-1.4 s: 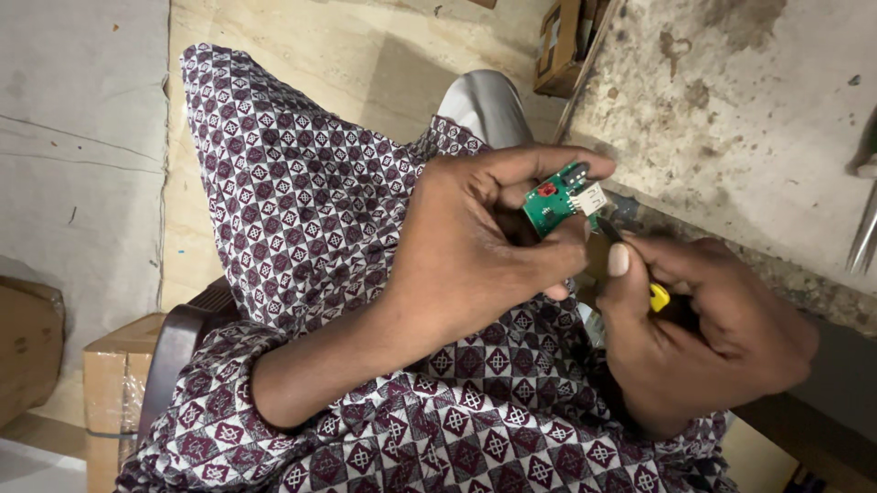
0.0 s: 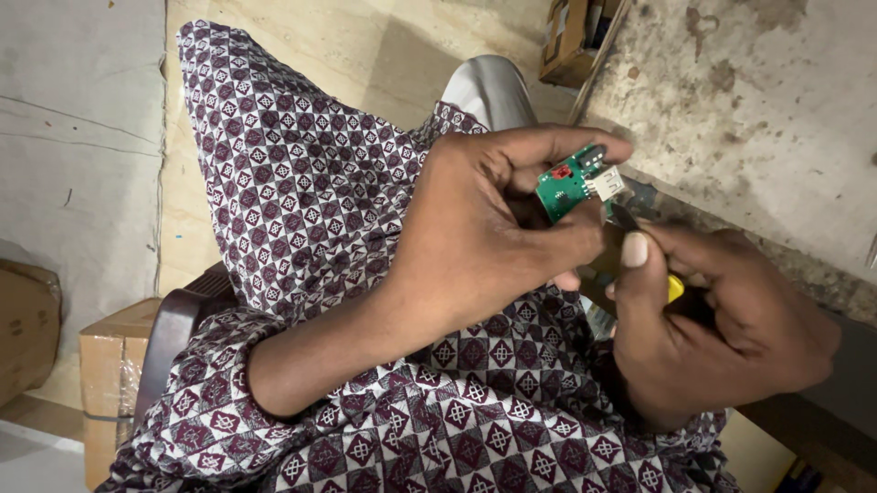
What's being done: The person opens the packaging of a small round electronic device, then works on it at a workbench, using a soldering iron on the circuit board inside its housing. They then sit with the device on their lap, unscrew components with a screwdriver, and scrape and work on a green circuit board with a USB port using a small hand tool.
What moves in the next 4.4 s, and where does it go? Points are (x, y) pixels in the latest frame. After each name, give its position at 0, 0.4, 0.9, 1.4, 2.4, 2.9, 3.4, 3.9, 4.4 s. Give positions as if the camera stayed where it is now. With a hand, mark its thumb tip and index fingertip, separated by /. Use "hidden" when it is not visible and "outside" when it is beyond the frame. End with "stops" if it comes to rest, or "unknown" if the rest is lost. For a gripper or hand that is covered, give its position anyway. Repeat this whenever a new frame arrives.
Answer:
right hand: (637, 232)/(654, 217) (598, 249)/(595, 212) (653, 231)/(660, 230) (649, 232)/(661, 216) (640, 221)/(660, 215) (639, 235)/(659, 224) (635, 225)/(654, 210) (636, 235)/(659, 232) (637, 227)/(657, 223)

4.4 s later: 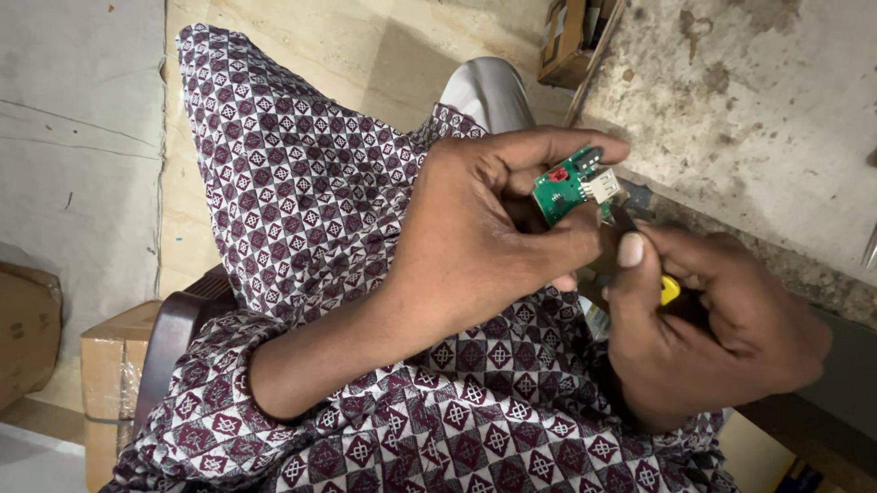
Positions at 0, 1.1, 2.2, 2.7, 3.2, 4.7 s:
green circuit board with USB port: (574, 186) (576, 187) (576, 187) (576, 186) (575, 185) (601, 157)
yellow-handled utility knife: (659, 275) (659, 274) (657, 273) (659, 275) (664, 275) outside
left hand: (598, 227)/(617, 140) (601, 226)/(619, 140) (599, 227)/(617, 143) (605, 229)/(622, 143) (591, 222)/(619, 141) (603, 193)/(648, 111)
right hand: (633, 228)/(653, 224) (631, 231)/(652, 224) (632, 232)/(653, 221) (635, 229)/(650, 225) (638, 235)/(660, 224) outside

